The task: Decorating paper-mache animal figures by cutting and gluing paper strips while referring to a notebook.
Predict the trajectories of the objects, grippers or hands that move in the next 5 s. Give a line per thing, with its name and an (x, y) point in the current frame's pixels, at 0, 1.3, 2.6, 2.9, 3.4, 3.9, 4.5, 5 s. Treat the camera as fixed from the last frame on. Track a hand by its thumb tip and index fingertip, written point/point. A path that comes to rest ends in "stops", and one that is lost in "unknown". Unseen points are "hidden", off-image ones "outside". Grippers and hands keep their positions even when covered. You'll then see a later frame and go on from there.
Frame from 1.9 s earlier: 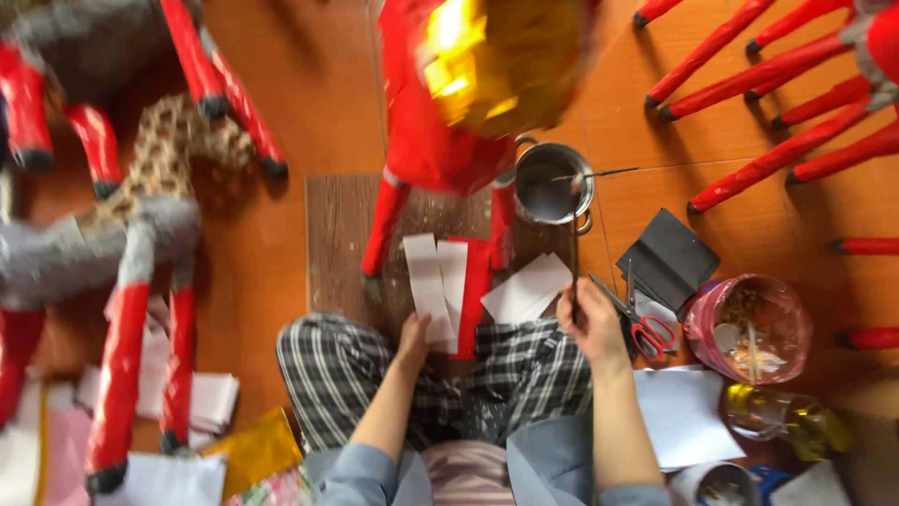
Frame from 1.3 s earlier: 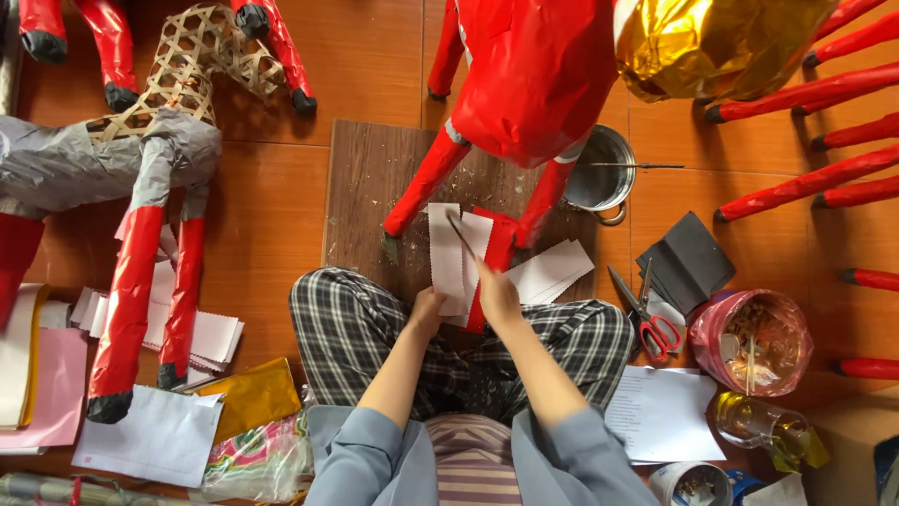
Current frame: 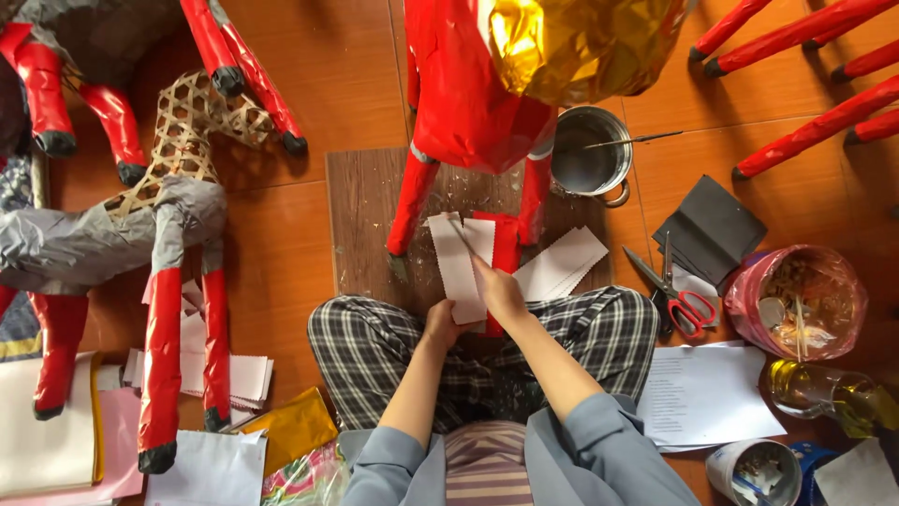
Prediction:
thin glue brush: (464, 242) (603, 174) (646, 156) stops
red paper strip with white back: (457, 267) (465, 269) (469, 272) (472, 274) (456, 272) (496, 264) (508, 285) outside
left hand: (457, 294)/(450, 297) (446, 269)/(453, 258) (446, 267)/(459, 259) (450, 270)/(463, 260) (436, 273)/(446, 261) (471, 267)/(475, 260) (447, 289)/(454, 267) outside
right hand: (486, 278)/(474, 259) (628, 222)/(631, 207) (500, 314)/(494, 311) (499, 317)/(495, 314) (644, 243)/(641, 248) (664, 269)/(657, 289) (618, 288)/(612, 289) outside

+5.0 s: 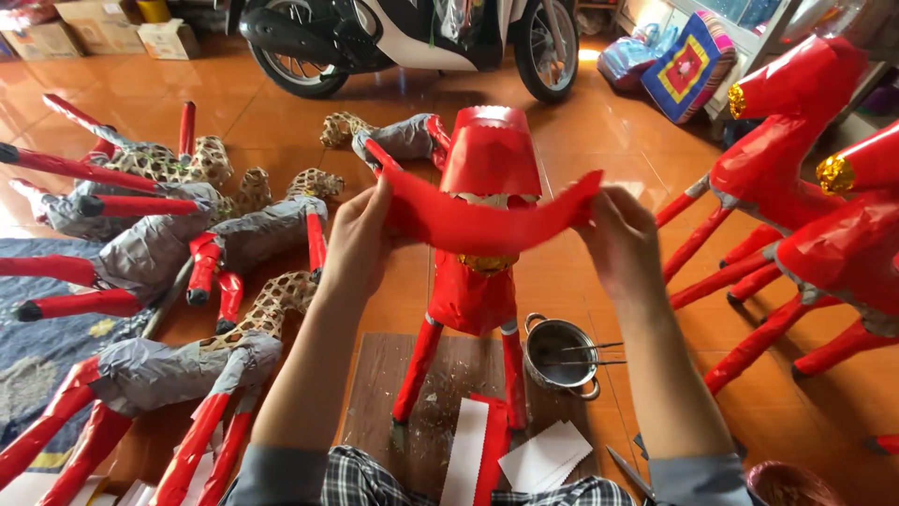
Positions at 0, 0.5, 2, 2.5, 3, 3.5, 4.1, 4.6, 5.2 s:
thin glue brush: (590, 363) (590, 363) (590, 363) (590, 363) (590, 363) (590, 363) (590, 363) (567, 366) (538, 385)
red paper strip with white back: (489, 228) (486, 199) (485, 209) (484, 213) (478, 218) stops
red paper strip with white back: (466, 450) (466, 450) (466, 450) (466, 450) (466, 450) (462, 442) (467, 450) (459, 440) (451, 436)
left hand: (386, 184)/(406, 203) (421, 175)/(431, 182) (442, 184)/(431, 166) (473, 250)/(461, 220) (429, 257)/(414, 230) (434, 468)/(434, 456) (460, 491)/(442, 473) (450, 476)/(442, 477) (439, 457)/(440, 459)
right hand: (594, 193)/(581, 201) (553, 194)/(542, 202) (525, 203)/(538, 182) (513, 230)/(529, 200) (528, 274)/(541, 243) outside/(453, 488) (527, 427)/(523, 425) (599, 386)/(583, 364) (544, 404)/(536, 402)

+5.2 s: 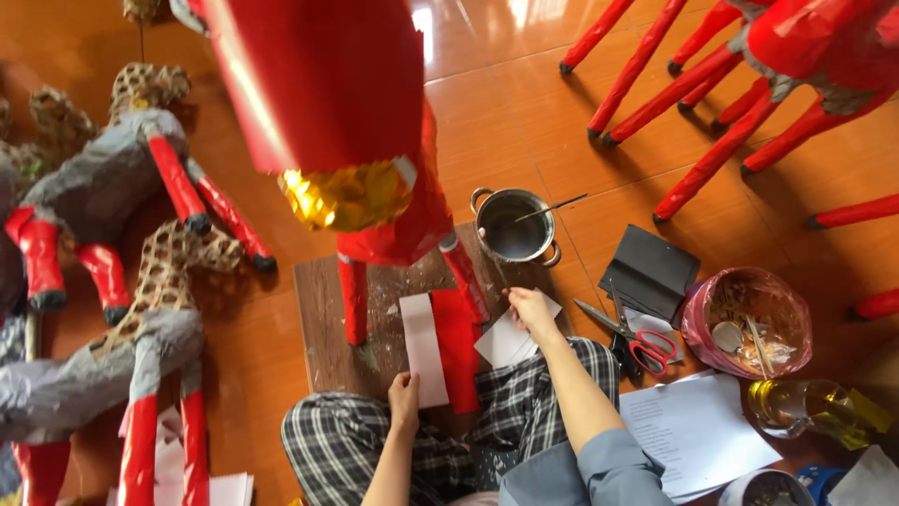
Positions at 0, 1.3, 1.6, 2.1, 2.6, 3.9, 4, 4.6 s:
thin glue brush: (500, 275) (397, 330) (406, 337) (451, 402) (459, 389) (444, 332) (448, 346) (541, 281)
white paper strip with serrated edge: hidden hidden hidden (397, 329) (419, 387) stops
left hand: (416, 374)/(419, 374) (416, 384)/(416, 377) (417, 382)/(417, 383) (421, 375)/(425, 370) (433, 385)/(437, 382) (433, 388)/(431, 387) (423, 375)/(427, 370) (395, 342)/(399, 326)
right hand: (511, 295)/(502, 293) (438, 348)/(422, 337) (445, 363)/(429, 349) (478, 418)/(467, 411) (494, 418)/(479, 403) (475, 371)/(465, 348) (481, 383)/(471, 368) (563, 316)/(561, 303)

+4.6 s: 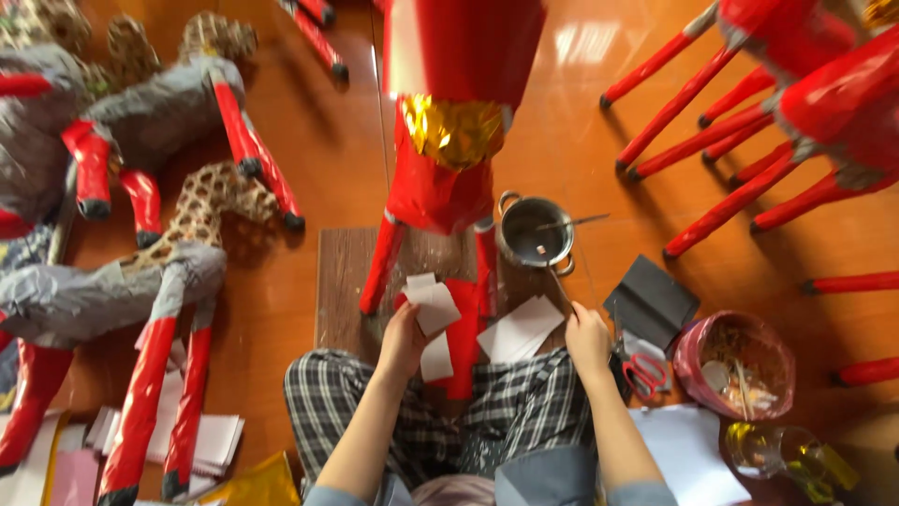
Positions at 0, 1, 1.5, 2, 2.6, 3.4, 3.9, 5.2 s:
thin glue brush: (556, 281) (554, 261) stops
red paper strip with white back: (433, 306) (467, 212) (458, 86) (457, 90) (450, 96) (449, 95) (444, 102) (450, 110)
left hand: (418, 304)/(423, 292) (349, 208)/(347, 195) (337, 62)/(344, 68) (355, 44)/(367, 59) (367, 40)/(389, 82) (405, 51)/(413, 66) (394, 67)/(396, 75) (393, 69)/(425, 73)
right hand: (573, 316)/(572, 304) (598, 186)/(581, 209) (548, 109)/(532, 104) (524, 113)/(507, 110) (511, 110)/(497, 111) (494, 106)/(488, 106) (470, 114)/(470, 105) (527, 106)/(536, 54)

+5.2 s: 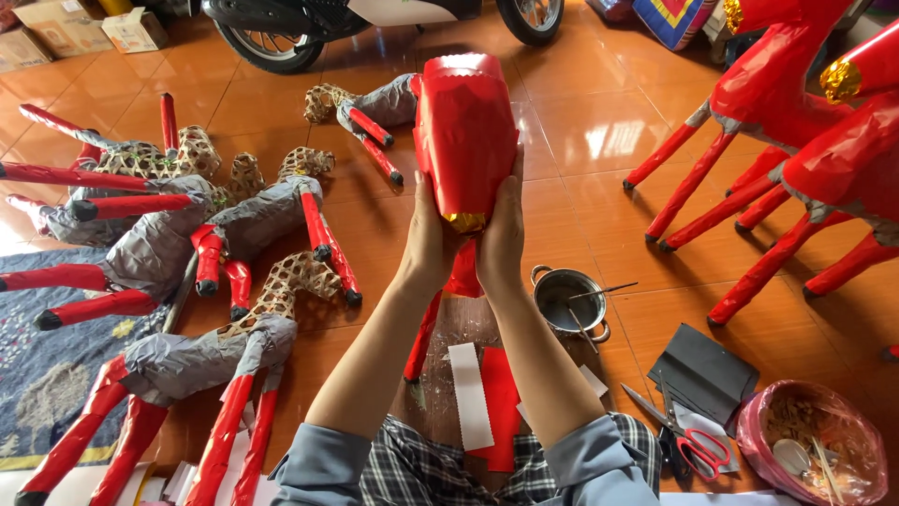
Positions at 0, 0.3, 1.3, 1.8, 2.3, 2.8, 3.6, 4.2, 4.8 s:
red paper-mache horse with gold muzzle: (464, 225) (464, 225) (464, 225) (464, 225) (464, 225) (493, 210) (463, 248) (434, 281) (402, 297)
left hand: (423, 162)/(448, 165) (401, 191)/(461, 199) (386, 177)/(396, 152) (460, 198)/(455, 170) (457, 346)/(457, 338) (535, 287)/(502, 269) (412, 333)/(419, 319) (395, 279)/(390, 279) outside
right hand: (512, 178)/(521, 146) (530, 191)/(518, 155) (563, 170)/(554, 132) (533, 167)/(521, 129) (577, 360)/(559, 357) (602, 342)/(599, 325) (490, 409)/(491, 398) (474, 434)/(482, 413) (456, 375)/(490, 363)

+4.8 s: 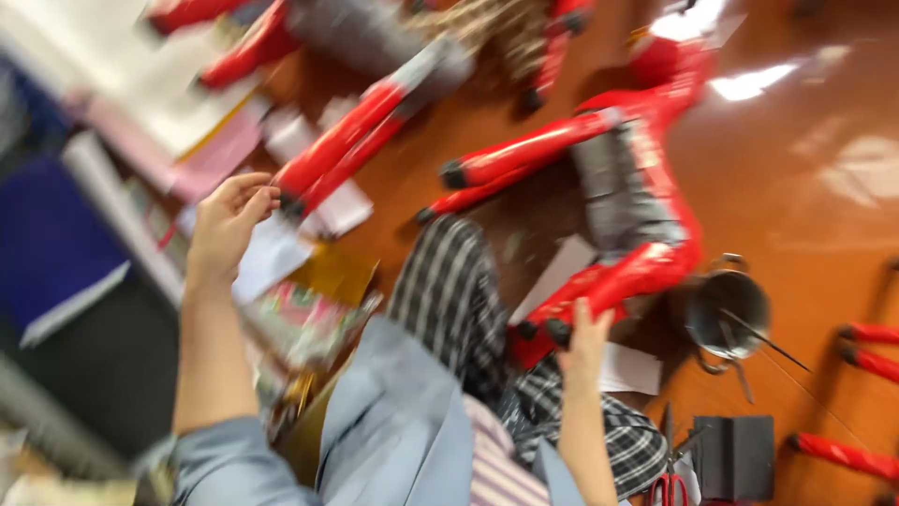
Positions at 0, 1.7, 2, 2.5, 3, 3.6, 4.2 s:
notebook with green cover: (270, 256) (214, 266) (389, 289) (497, 279) (455, 274) (431, 286) (416, 284)
left hand: (269, 195)/(269, 177) (137, 242)/(153, 206) (299, 249)/(311, 216) (414, 291)/(410, 264) (388, 249)/(408, 240) (391, 268)/(408, 241) (372, 245)/(393, 234)
right hand: (582, 285)/(611, 299) (523, 365)/(523, 377) (442, 371)/(471, 331) (522, 301)/(520, 290) (424, 341)/(424, 326) (504, 248)/(520, 222) (501, 284)/(504, 288)

